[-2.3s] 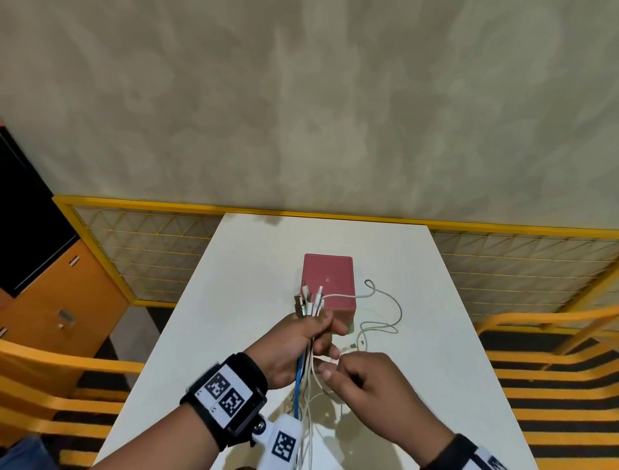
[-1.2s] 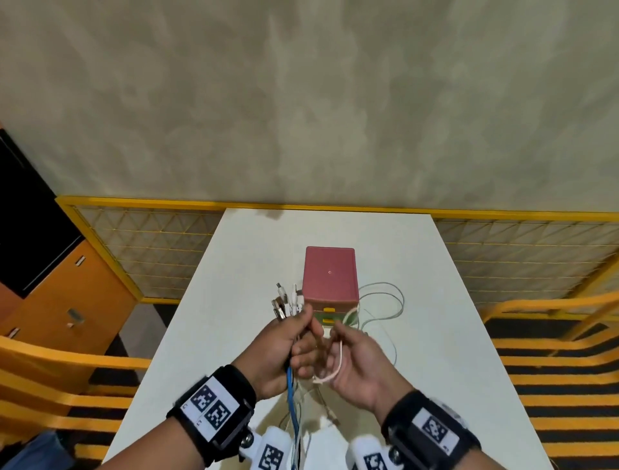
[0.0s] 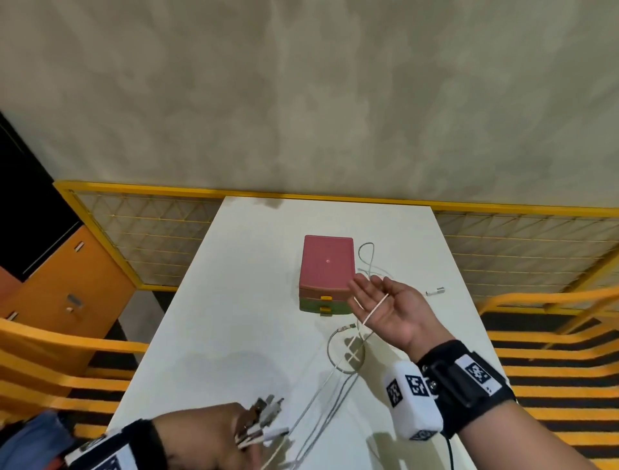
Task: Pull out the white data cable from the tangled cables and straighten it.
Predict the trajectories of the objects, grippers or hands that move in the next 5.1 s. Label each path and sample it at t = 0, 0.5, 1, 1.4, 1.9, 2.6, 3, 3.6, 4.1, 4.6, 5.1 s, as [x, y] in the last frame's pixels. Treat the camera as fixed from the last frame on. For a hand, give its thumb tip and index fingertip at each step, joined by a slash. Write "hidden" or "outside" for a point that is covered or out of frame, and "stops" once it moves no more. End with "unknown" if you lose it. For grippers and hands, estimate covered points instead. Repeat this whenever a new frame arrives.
bundle of white, blue and black data cables: [253, 434] [308, 340] [269, 425] [306, 339] [285, 400] [279, 340] [288, 324] [325, 328] [310, 315] [289, 409] [309, 322]
white data cable: [366, 322] [331, 369] [359, 332] [327, 379] [361, 357] [289, 432] hidden hidden hidden hidden hidden
white data cable: [339, 344] [339, 344] [339, 344] [339, 344] [339, 344] [339, 344] [357, 318] [351, 316] [355, 328] [352, 324] [312, 372]
left hand: [268, 442]/[266, 430] [347, 335]/[340, 333] [285, 460]/[284, 454] [341, 337]/[335, 338] [320, 407]/[313, 411] [300, 303]/[316, 311] [309, 284]/[328, 290] [351, 289]/[373, 312] [321, 268]/[344, 284] [322, 389]/[311, 418] [342, 320]/[338, 319]
right hand: [379, 283]/[373, 282] [337, 304]/[311, 300] [368, 285]/[363, 281] [329, 314]/[313, 309] [365, 303]/[359, 304] [348, 428]/[351, 430] [397, 365]/[386, 361] [361, 291]/[355, 285] [368, 273]/[368, 290] [371, 268]/[367, 273] [334, 296]/[305, 298]

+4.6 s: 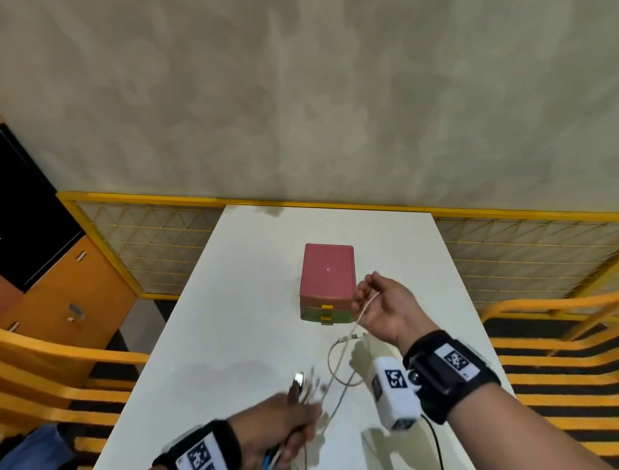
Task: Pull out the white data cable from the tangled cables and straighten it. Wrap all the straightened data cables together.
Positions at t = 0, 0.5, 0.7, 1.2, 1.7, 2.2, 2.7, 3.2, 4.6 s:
bundle of white, blue and black data cables: [290, 422] [310, 332] [306, 352] [283, 362] [315, 363] [288, 421] [274, 364] [310, 362] [316, 402]
white data cable: [352, 334] [313, 383] [325, 383] [329, 369] [333, 389] [364, 377] [312, 458] hidden hidden
left hand: [323, 401]/[312, 431] [342, 330]/[339, 329] [333, 361]/[334, 357] [320, 349]/[313, 353] [338, 369]/[336, 364] [313, 438]/[302, 432] [303, 319]/[311, 333] [341, 317]/[356, 334] [357, 390]/[361, 444]
right hand: [372, 277]/[367, 282] [334, 306]/[305, 308] [333, 310]/[318, 317] [349, 309]/[339, 308] [342, 299]/[318, 316] [371, 291]/[363, 294] outside [315, 405]/[318, 348] [314, 409]/[305, 401]

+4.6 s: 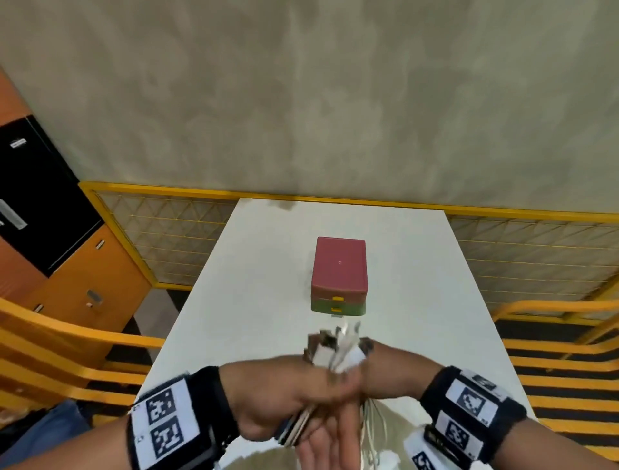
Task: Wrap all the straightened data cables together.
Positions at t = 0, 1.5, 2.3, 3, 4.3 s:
bundle of white, blue and black data cables: [329, 383] [315, 320] [305, 306] [314, 289] [297, 289]
left hand: [371, 369]/[374, 419] [350, 276]/[381, 292] [317, 269]/[343, 274] [318, 247]/[333, 246] [311, 266]/[318, 263]
right hand: [326, 392]/[317, 384] [329, 386]/[329, 385] [321, 311]/[309, 264] [318, 336]/[325, 320] [304, 333]/[310, 332]

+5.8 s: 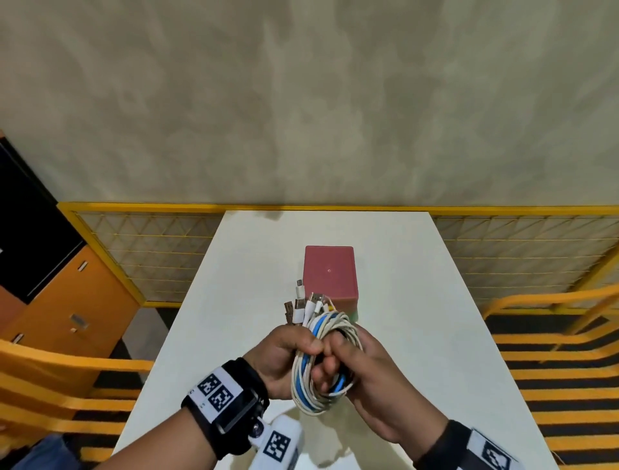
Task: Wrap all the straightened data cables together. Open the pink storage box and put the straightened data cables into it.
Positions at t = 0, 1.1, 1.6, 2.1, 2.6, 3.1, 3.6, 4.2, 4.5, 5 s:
bundle of white, blue and black data cables: [321, 359] [332, 370] [315, 353] [306, 328] [317, 308] [292, 287] [313, 322] [303, 354] [303, 356] [290, 347]
left hand: [335, 342]/[347, 345] [329, 378]/[334, 350] [311, 354]/[302, 302] [315, 316]/[321, 302] [313, 296]/[316, 284] [288, 277]/[284, 271] [311, 312]/[316, 302] [314, 343]/[323, 336] [313, 351]/[321, 341] [297, 342]/[307, 338]
right hand: [331, 329]/[328, 349] [338, 388]/[324, 319] [318, 368]/[299, 338] [297, 302]/[320, 277] [347, 262]/[352, 251] [359, 302]/[352, 319] [339, 292]/[315, 298] [319, 326]/[298, 329] [312, 317]/[305, 313] [321, 300]/[304, 315]

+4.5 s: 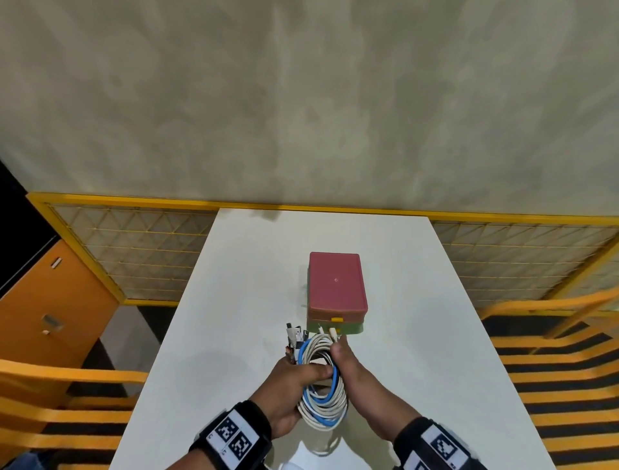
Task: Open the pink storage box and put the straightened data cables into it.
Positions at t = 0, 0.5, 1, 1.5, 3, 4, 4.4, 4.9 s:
bundle of white, blue and black data cables: [320, 380] [303, 363] [249, 357] [257, 357] [350, 335] [345, 338] stops
left hand: [331, 374]/[337, 362] [312, 363]/[321, 357] [255, 355]/[268, 343] [263, 354]/[276, 344] [361, 333]/[341, 320] [348, 325]/[328, 313] [331, 330]/[339, 332] [331, 334]/[340, 327]
right hand: [333, 339]/[319, 331] [336, 317]/[315, 331] [338, 322]/[340, 331] [342, 361]/[334, 367] [363, 342]/[356, 349] [357, 337]/[347, 323] [359, 335]/[349, 323] [355, 332]/[350, 323]

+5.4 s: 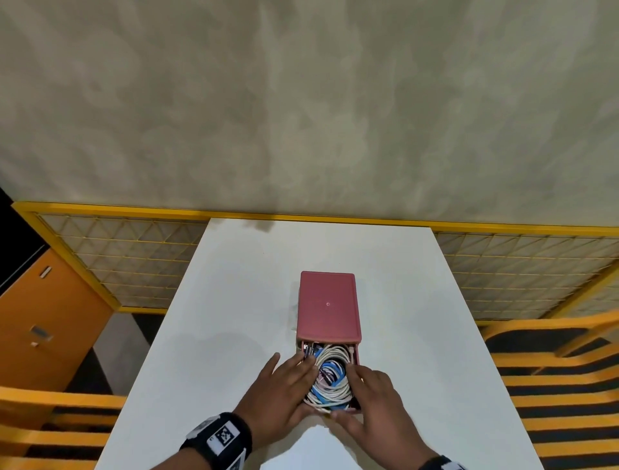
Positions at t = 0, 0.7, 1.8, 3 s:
bundle of white, blue and black data cables: [330, 376] [327, 372] [329, 349] [329, 349]
left hand: [311, 418]/[314, 381] [322, 401]/[320, 369] [326, 389]/[300, 330] [302, 358]/[303, 331]
right hand: [332, 422]/[344, 375] [332, 419]/[341, 392] [341, 386]/[361, 333] [342, 363]/[350, 341]

